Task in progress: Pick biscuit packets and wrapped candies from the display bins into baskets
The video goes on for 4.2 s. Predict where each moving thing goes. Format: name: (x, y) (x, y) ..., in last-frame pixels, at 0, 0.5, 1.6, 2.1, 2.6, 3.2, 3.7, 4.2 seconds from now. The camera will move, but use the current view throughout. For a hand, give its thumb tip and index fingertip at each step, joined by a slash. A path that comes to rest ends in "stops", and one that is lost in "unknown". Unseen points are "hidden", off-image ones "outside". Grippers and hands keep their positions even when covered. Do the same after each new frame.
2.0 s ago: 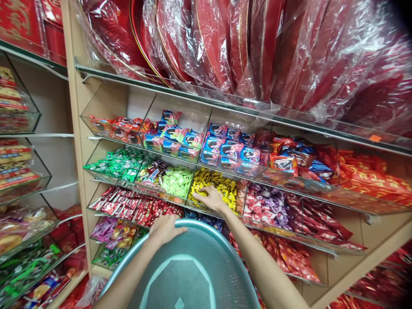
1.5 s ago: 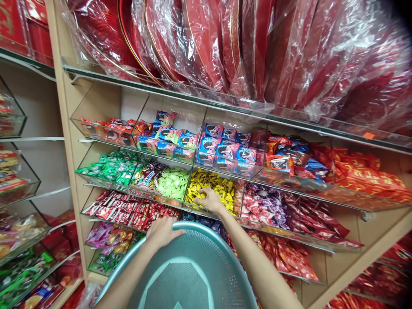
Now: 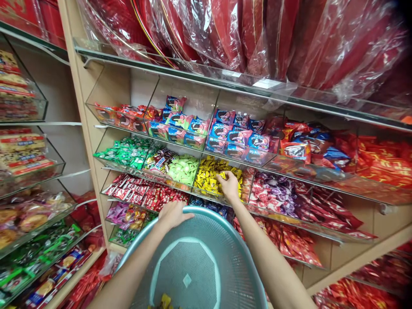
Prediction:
teal plastic mesh basket: (190, 265) (189, 265) (189, 269) (190, 269) (189, 264) (186, 261) (184, 257) (185, 256)
yellow wrapped candies: (222, 177) (215, 179) (227, 186) hidden hidden hidden hidden hidden
right hand: (218, 174)/(220, 174) (208, 183)/(212, 176) (219, 185)/(220, 182) unknown

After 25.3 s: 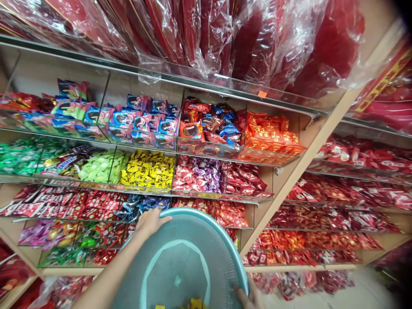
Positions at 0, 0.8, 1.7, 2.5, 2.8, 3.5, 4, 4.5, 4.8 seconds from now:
teal plastic mesh basket: (180, 266) (176, 261) (169, 271) (172, 261) (171, 261) (171, 262) (172, 263) (173, 268) (174, 271)
purple wrapped candies: hidden hidden hidden (199, 171) (200, 171) (202, 170) (206, 166) (203, 181) (192, 246)
left hand: (172, 216)/(161, 217) (188, 212)/(177, 208) (182, 221)/(172, 219) (184, 214)/(174, 214) stops

